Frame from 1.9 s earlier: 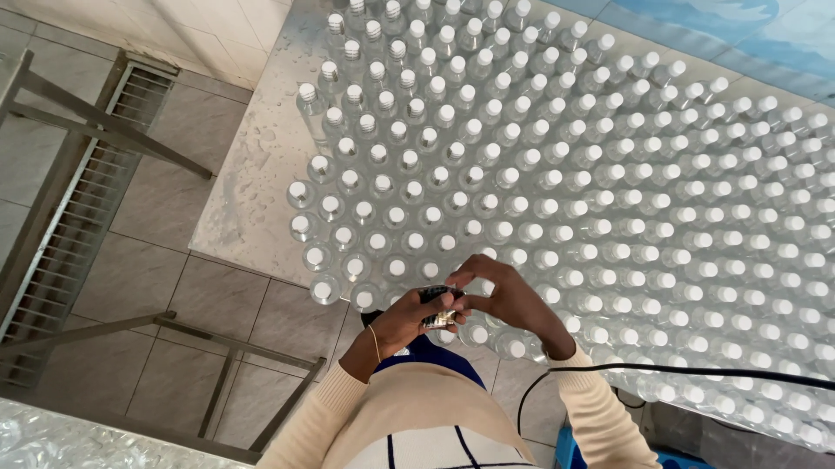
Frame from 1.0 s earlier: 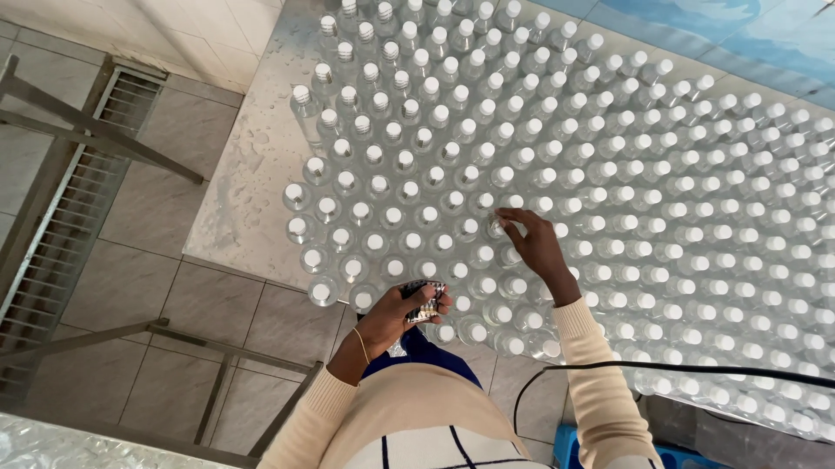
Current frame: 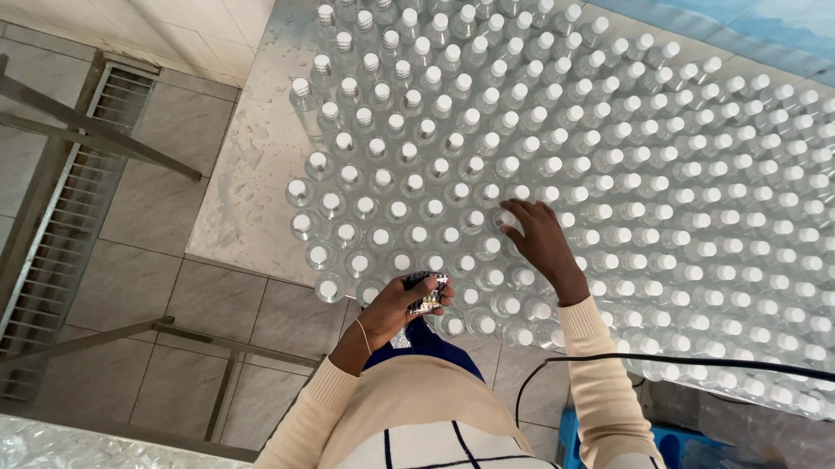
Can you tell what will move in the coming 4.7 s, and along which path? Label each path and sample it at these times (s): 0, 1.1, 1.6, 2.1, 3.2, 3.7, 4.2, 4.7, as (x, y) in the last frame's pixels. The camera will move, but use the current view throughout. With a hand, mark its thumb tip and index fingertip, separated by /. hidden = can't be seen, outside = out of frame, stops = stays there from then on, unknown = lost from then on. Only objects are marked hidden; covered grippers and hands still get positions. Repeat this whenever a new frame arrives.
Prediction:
stack of printed plastic cap seals: (427, 292) (454, 308) (470, 300) (492, 298) (425, 286) (424, 280) (434, 284) (458, 278)
clear plastic cap seal: hidden (519, 232) (528, 187) stops
left hand: (433, 279)/(449, 283) (465, 296)/(477, 307) (475, 285)/(486, 285) (498, 283)/(506, 282) (432, 272)/(448, 279) (430, 268)/(447, 269) (441, 268)/(457, 275) (464, 265)/(479, 269)
right hand: (501, 227)/(499, 204) (524, 236)/(531, 218) (537, 188)/(534, 177) (540, 208)/(537, 183) (515, 142)/(511, 131) (520, 161)/(516, 152) (512, 172)/(511, 147) (523, 194)/(516, 179)

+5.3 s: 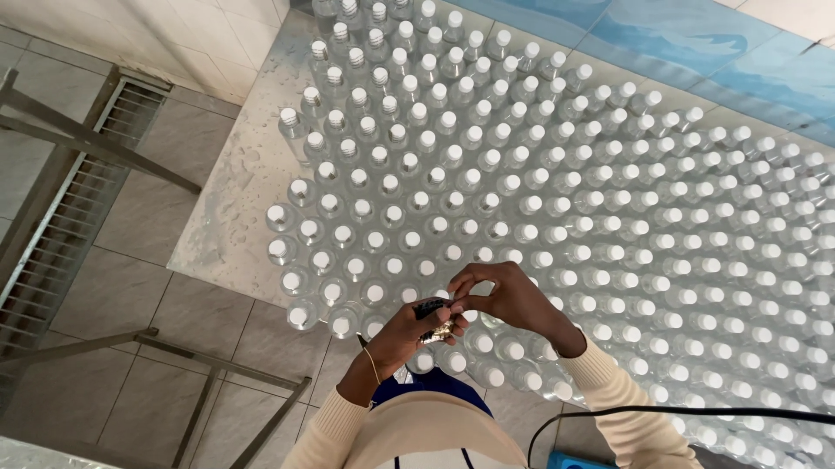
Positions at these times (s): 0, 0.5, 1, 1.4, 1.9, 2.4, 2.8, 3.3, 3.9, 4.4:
stack of printed plastic cap seals: (436, 320) (404, 309) (395, 310) (393, 310) (403, 304) (424, 305) (445, 313) (430, 324) (424, 320) (424, 318)
clear plastic cap seal: (451, 301) (463, 177) (474, 162) (476, 173) stops
clear plastic cap seal: hidden hidden hidden hidden hidden hidden (475, 271) (509, 173) (512, 180) (514, 183)
left hand: (448, 309)/(461, 312) (407, 294)/(425, 295) (397, 294)/(416, 295) (394, 293)/(414, 294) (405, 290)/(424, 292) (431, 292)/(448, 295) (453, 301)/(469, 304) (436, 309)/(451, 310) (430, 306)/(446, 307) (430, 304)/(447, 305)
right hand: (455, 308)/(451, 291) (468, 178)/(458, 161) (476, 157)/(470, 145) (479, 175)/(473, 167) (468, 185)/(463, 165) (443, 285)/(435, 254) (480, 272)/(476, 257) (514, 172)/(511, 161) (522, 174)/(519, 165) (514, 193)/(515, 170)

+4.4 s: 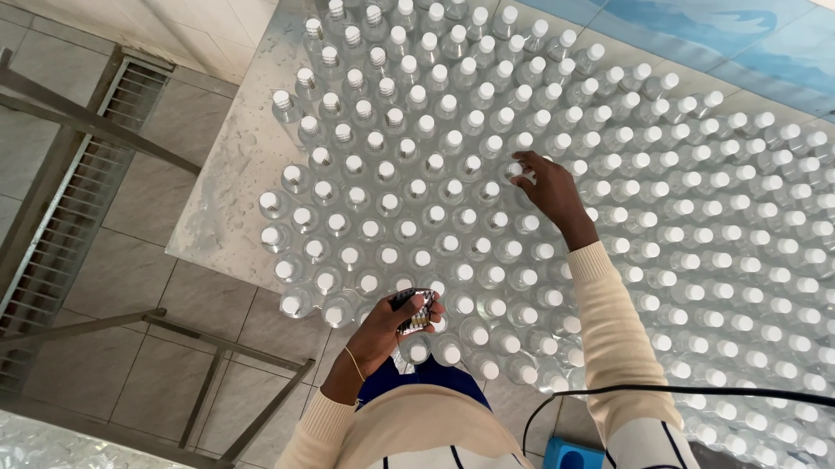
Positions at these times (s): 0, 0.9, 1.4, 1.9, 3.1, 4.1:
stack of printed plastic cap seals: (414, 310) (459, 320) (460, 315) (439, 320) (465, 333) (441, 395)
clear plastic cap seal: hidden (471, 300) (505, 256) (538, 186) (537, 195) (535, 193)
left hand: (420, 296)/(438, 297) (475, 309)/(489, 314) (467, 303)/(481, 308) (445, 304)/(462, 303) (469, 321)/(482, 316) (459, 394)/(472, 395)
right hand: (513, 181)/(515, 157) (476, 318)/(470, 295) (512, 259)/(508, 244) (546, 186)/(543, 182) (546, 209)/(545, 195) (465, 399)/(462, 386)

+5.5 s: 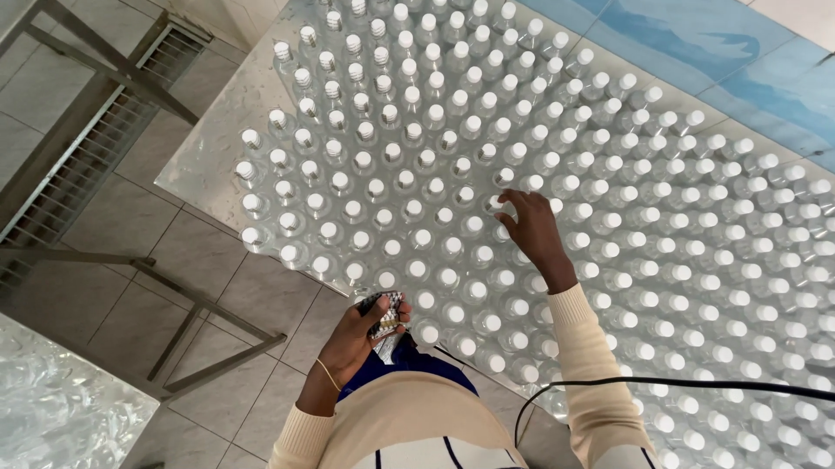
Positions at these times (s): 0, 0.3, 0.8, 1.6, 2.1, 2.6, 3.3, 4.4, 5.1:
stack of printed plastic cap seals: (384, 314) (406, 322) (377, 327) (342, 327) (338, 326) (364, 331) (366, 329) (380, 321) (381, 325)
clear plastic cap seal: hidden (421, 300) (403, 293) (415, 240) stops
clear plastic cap seal: hidden hidden hidden hidden hidden (377, 311) (464, 215) (420, 281) (425, 266)
left hand: (386, 298)/(403, 302) (411, 306)/(427, 310) (385, 312)/(400, 317) (343, 312)/(366, 312) (338, 312)/(362, 312) (374, 316)/(393, 320) (369, 312)/(387, 317) (384, 306)/(403, 311) (385, 310)/(401, 318)
right hand: (499, 215)/(500, 203) (421, 315)/(422, 292) (404, 297)/(401, 279) (413, 249)/(417, 243) (419, 249)/(421, 226) (377, 327)/(374, 307) (466, 218)/(462, 203) (425, 284)/(423, 272) (432, 268)/(434, 240)

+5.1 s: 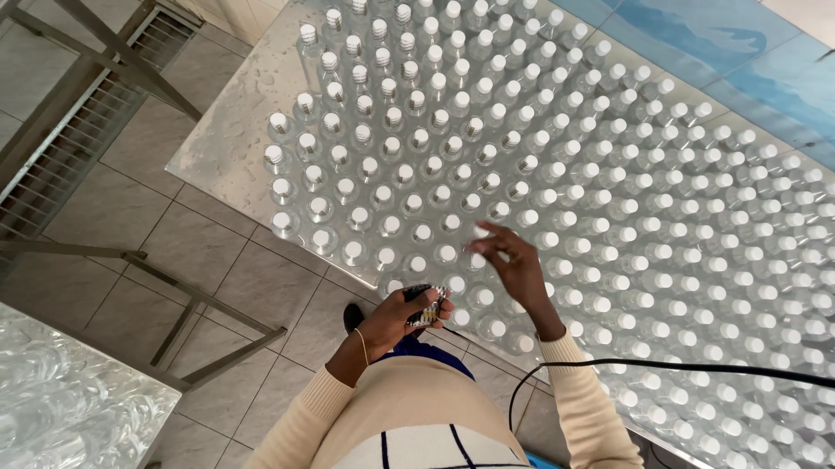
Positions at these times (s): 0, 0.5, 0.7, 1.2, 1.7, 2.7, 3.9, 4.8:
stack of printed plastic cap seals: (427, 306) (406, 309) (405, 306) (406, 307) (403, 304) (404, 300) (397, 302) (395, 297)
clear plastic cap seal: (468, 249) (481, 232) (489, 220) (492, 218) (486, 220) (483, 231) stops
left hand: (433, 292)/(445, 300) (409, 294)/(425, 297) (409, 291)/(426, 294) (409, 290)/(426, 295) (407, 288)/(423, 291) (406, 286)/(423, 288) stops
right hand: (476, 250)/(477, 223) (487, 231)/(481, 221) (489, 221)/(487, 209) (495, 219)/(494, 208) (493, 221)/(493, 209) (492, 233)/(492, 213) (489, 228)/(472, 216) (483, 241)/(468, 220)

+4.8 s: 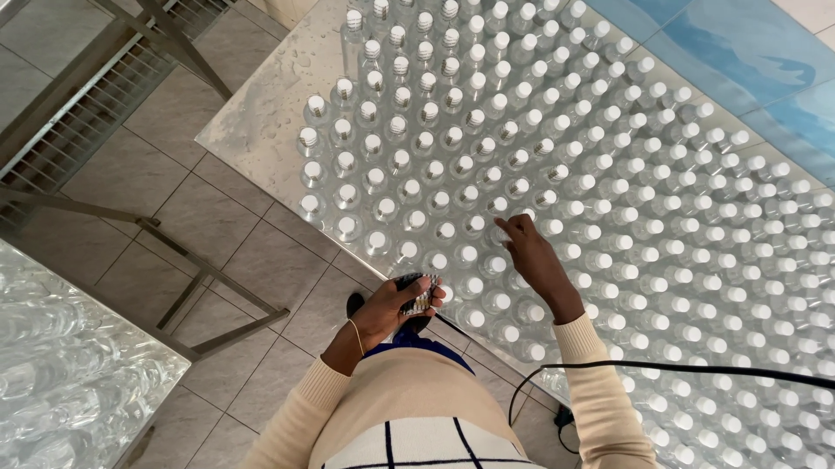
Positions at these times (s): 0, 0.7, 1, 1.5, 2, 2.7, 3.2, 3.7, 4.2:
stack of printed plastic cap seals: (417, 293) (425, 297) (424, 298) (438, 313) (432, 316) (407, 301) (411, 302) (418, 306) (436, 313)
clear plastic cap seal: hidden hidden hidden (452, 296) (455, 298) (467, 247) (469, 254) stops
left hand: (426, 280)/(440, 283) (429, 281)/(445, 286) (429, 283)/(445, 287) (453, 303)/(461, 313) (446, 306)/(453, 314) (415, 287)/(429, 293) (420, 286)/(431, 296) (428, 290)/(437, 300) (450, 302)/(459, 309)
right hand: (507, 245)/(494, 224) (500, 245)/(494, 222) (504, 248)/(497, 222) (455, 313)/(452, 285) (461, 300)/(460, 272) (469, 241)/(467, 232) (470, 263)/(471, 249) (466, 264)/(463, 245) (449, 308)/(448, 288)

